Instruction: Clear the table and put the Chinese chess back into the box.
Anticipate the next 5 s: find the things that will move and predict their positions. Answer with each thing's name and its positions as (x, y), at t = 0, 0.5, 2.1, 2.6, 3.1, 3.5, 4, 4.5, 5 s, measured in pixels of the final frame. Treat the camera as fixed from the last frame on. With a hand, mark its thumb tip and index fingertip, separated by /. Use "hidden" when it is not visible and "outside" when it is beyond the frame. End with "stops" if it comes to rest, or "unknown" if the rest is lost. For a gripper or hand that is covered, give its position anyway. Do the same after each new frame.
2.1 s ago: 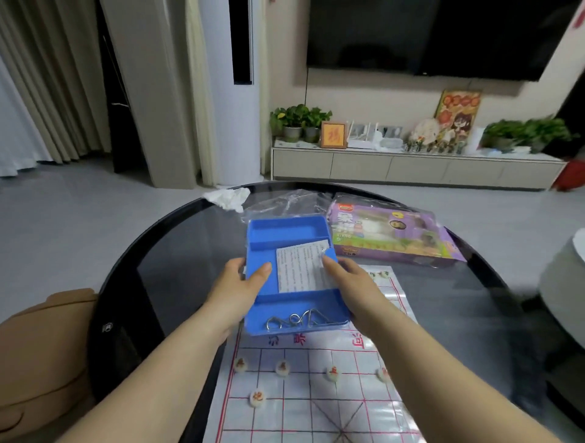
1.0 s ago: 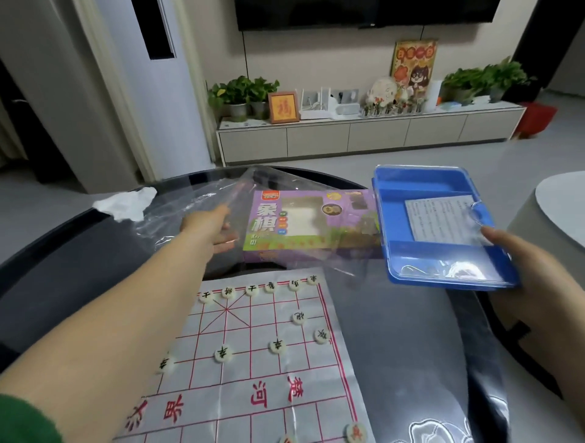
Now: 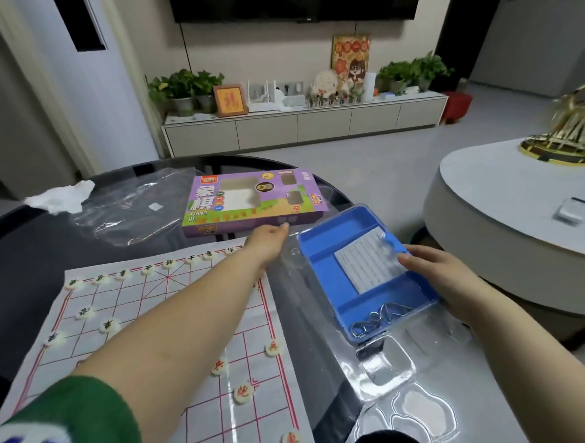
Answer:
blue plastic case with clear lid: (366, 272) (354, 277) (338, 259) (387, 246) hidden hidden hidden hidden (472, 318)
clear plastic packaging tray: (375, 315) (368, 312) (359, 275) (402, 265) hidden hidden hidden hidden (489, 346)
purple Chinese chess box: (253, 200) (253, 200) (253, 200) (259, 195) hidden hidden hidden hidden (327, 235)
left hand: (286, 220)/(288, 242) (318, 253)/(307, 227) (306, 241)/(272, 226) (283, 204)/(268, 190) unknown
right hand: (393, 256)/(382, 252) (377, 252)/(373, 246) (374, 279)/(384, 266) (456, 276)/(446, 266) unknown

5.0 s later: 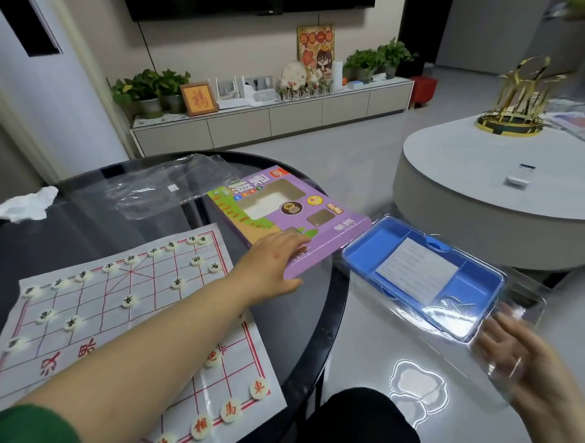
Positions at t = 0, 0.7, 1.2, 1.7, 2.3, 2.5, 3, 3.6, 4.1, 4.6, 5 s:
blue plastic case with clear lid: (423, 275) (369, 287) (373, 268) (367, 271) (355, 261) (348, 244) (340, 245) (333, 266) (332, 266) (334, 269) (339, 272)
clear plastic packaging tray: (441, 299) (392, 305) (394, 288) (387, 289) (374, 275) (365, 260) (361, 261) (353, 285) (351, 284) (351, 292) (351, 295)
purple Chinese chess box: (285, 212) (281, 203) (281, 202) (280, 204) (279, 202) (286, 191) (275, 192) (272, 203) stops
left hand: (305, 276)/(310, 232) (275, 216)/(284, 216) (276, 219)/(285, 215) (272, 248)/(283, 225) (273, 232)/(283, 231) (267, 212)/(274, 203) (254, 222)/(265, 212) (253, 234)/(265, 227) (251, 236)/(261, 228) (250, 235)/(261, 227) (254, 234)/(266, 227)
right hand: (497, 323)/(475, 291) (463, 332)/(446, 302) (434, 295)/(443, 288) (419, 297)/(422, 281) (401, 285)/(406, 269) (397, 262)/(399, 251) (393, 265)/(409, 257) (386, 283)/(438, 278) (355, 285)/(386, 255) (349, 238)/(370, 255) (361, 246)/(380, 263)

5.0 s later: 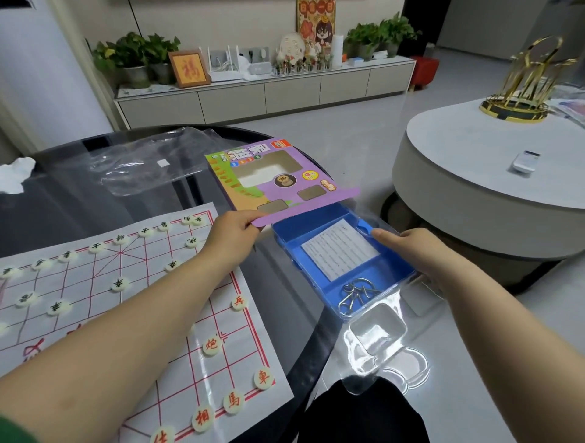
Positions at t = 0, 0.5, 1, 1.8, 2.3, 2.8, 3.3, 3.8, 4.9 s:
blue plastic case with clear lid: (343, 257) (328, 242) (315, 235) hidden hidden hidden hidden hidden hidden
clear plastic packaging tray: (355, 280) (340, 264) (326, 256) (317, 190) hidden hidden hidden hidden hidden
purple Chinese chess box: (274, 179) (279, 180) (284, 186) (325, 177) (299, 126) (290, 119) (289, 118) (289, 125) (278, 124)
left hand: (255, 215)/(268, 208) (258, 220)/(270, 212) (254, 228)/(272, 217) (268, 216)/(272, 157) (222, 57)/outside (212, 26)/(215, 18) (224, 51)/(217, 42) (227, 45)/(220, 7) (236, 122)/(252, 99)
right hand: (369, 231)/(385, 249) (378, 229)/(394, 243) (382, 265)/(378, 270) (358, 174)/(377, 159) (359, 60)/(364, 50) (349, 33)/(355, 19) outside (350, 22)/(342, 10) (346, 104)/(333, 92)

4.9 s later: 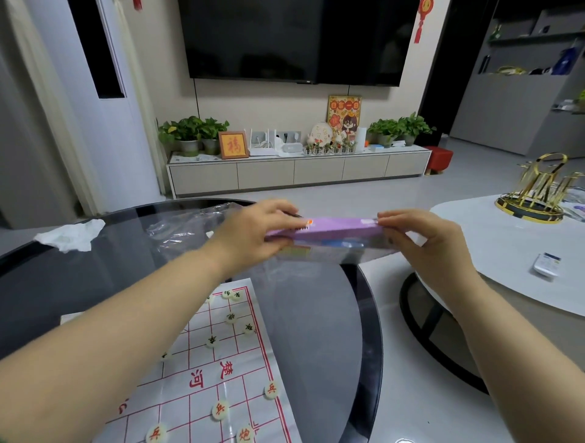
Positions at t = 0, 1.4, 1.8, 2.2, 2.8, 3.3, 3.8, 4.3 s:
purple Chinese chess box: (327, 237) (334, 238) (332, 238) (332, 238) (331, 240) (333, 244) (351, 256) (352, 261)
left hand: (295, 234)/(308, 216) (299, 168)/(308, 156) (297, 164)/(307, 159) (299, 167)/(308, 160) (301, 184)/(301, 167) (298, 187)/(305, 165) (314, 220)/(319, 179) (317, 218)/(320, 180)
right hand: (384, 229)/(373, 218) (376, 170)/(373, 164) (354, 172)/(371, 168) (336, 165)/(332, 161) (344, 180)/(329, 161) (375, 197)/(370, 164) (423, 195)/(429, 198) (320, 213)/(307, 185)

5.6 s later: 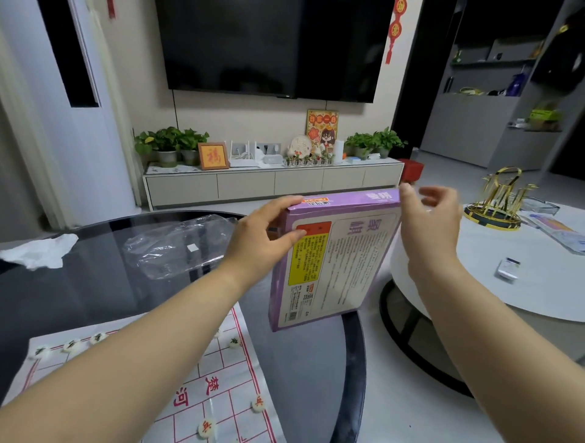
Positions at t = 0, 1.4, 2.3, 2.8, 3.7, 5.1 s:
blue plastic case with clear lid: hidden (188, 230) outside outside outside outside
purple Chinese chess box: (334, 260) (205, 248) outside outside outside outside
crumpled white tissue: (39, 252) (39, 252) (39, 252) (39, 252) (39, 252) (123, 227)
left hand: (305, 228)/(304, 194) (109, 255)/(119, 261) outside outside outside outside
right hand: (405, 183)/(415, 186) (285, 223)/(274, 224) (77, 282)/(81, 284) (72, 280)/(86, 282) (50, 251)/(62, 240) (132, 234)/(136, 222)

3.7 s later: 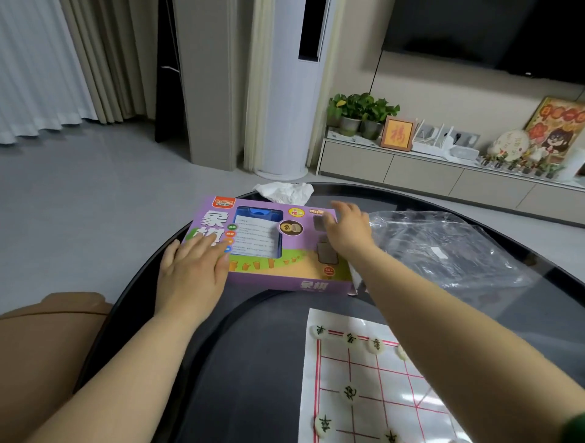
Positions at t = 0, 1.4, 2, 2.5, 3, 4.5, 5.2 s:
crumpled white tissue: (285, 192) (405, 209) (417, 253) (438, 279) (529, 303) (519, 290) (490, 325)
clear plastic bag: (441, 250) (441, 250) (441, 250) (432, 254) (488, 282) (485, 286) outside
left hand: (225, 254)/(223, 240) (276, 270)/(268, 247) (323, 248)/(326, 225) (387, 286)/(384, 252) (436, 314)/(443, 273) (477, 273)/(453, 256) (517, 390)/(538, 402)
right hand: (326, 211)/(329, 200) (441, 228)/(433, 209) (410, 286)/(421, 246) (467, 297)/(441, 287) (549, 320)/(541, 312) (564, 287)/(564, 285) outside/(558, 232)

